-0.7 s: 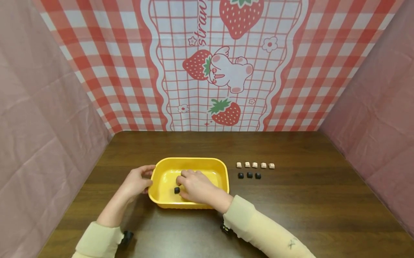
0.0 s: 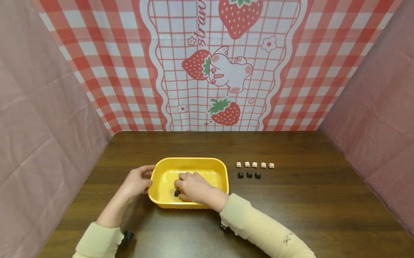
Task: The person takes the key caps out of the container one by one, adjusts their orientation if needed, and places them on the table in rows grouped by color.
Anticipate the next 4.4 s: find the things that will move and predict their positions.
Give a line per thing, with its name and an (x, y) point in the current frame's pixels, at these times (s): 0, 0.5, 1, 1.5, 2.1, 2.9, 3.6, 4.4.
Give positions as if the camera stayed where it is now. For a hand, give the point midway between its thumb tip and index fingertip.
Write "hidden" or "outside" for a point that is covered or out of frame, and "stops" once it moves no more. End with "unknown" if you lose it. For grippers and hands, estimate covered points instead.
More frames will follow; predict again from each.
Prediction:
black key cap: (177, 193) (177, 194) (179, 192) (188, 186) (202, 178) (228, 167) (249, 164) (261, 171)
right hand: (184, 191) (182, 194) (186, 191) (193, 185) (207, 179) (232, 167) (253, 166) (264, 171)

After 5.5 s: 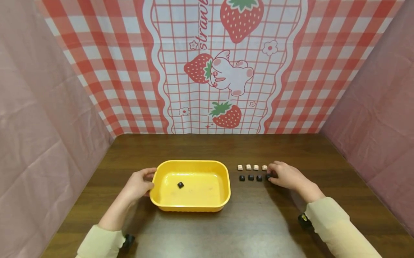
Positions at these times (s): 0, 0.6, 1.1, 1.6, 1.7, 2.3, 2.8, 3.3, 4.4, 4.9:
black key cap: (180, 185) (180, 185) (180, 185) (180, 185) (180, 185) (180, 185) (180, 185) (180, 185) (187, 184) (199, 175)
right hand: (272, 176) (259, 171) (241, 165) (220, 167) (216, 168) (198, 173) (190, 182) (186, 186) (191, 185) (204, 176)

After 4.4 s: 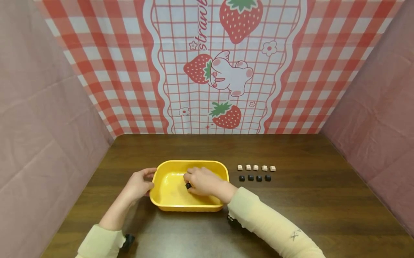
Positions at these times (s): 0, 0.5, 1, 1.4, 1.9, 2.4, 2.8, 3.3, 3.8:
black key cap: (188, 186) (200, 176) (217, 170) (234, 166) (255, 166) (272, 170) (277, 176) (276, 177) hidden
right hand: (192, 186) (205, 177) (221, 172) (238, 169) (258, 168) (275, 171) (280, 177) (279, 178) unknown

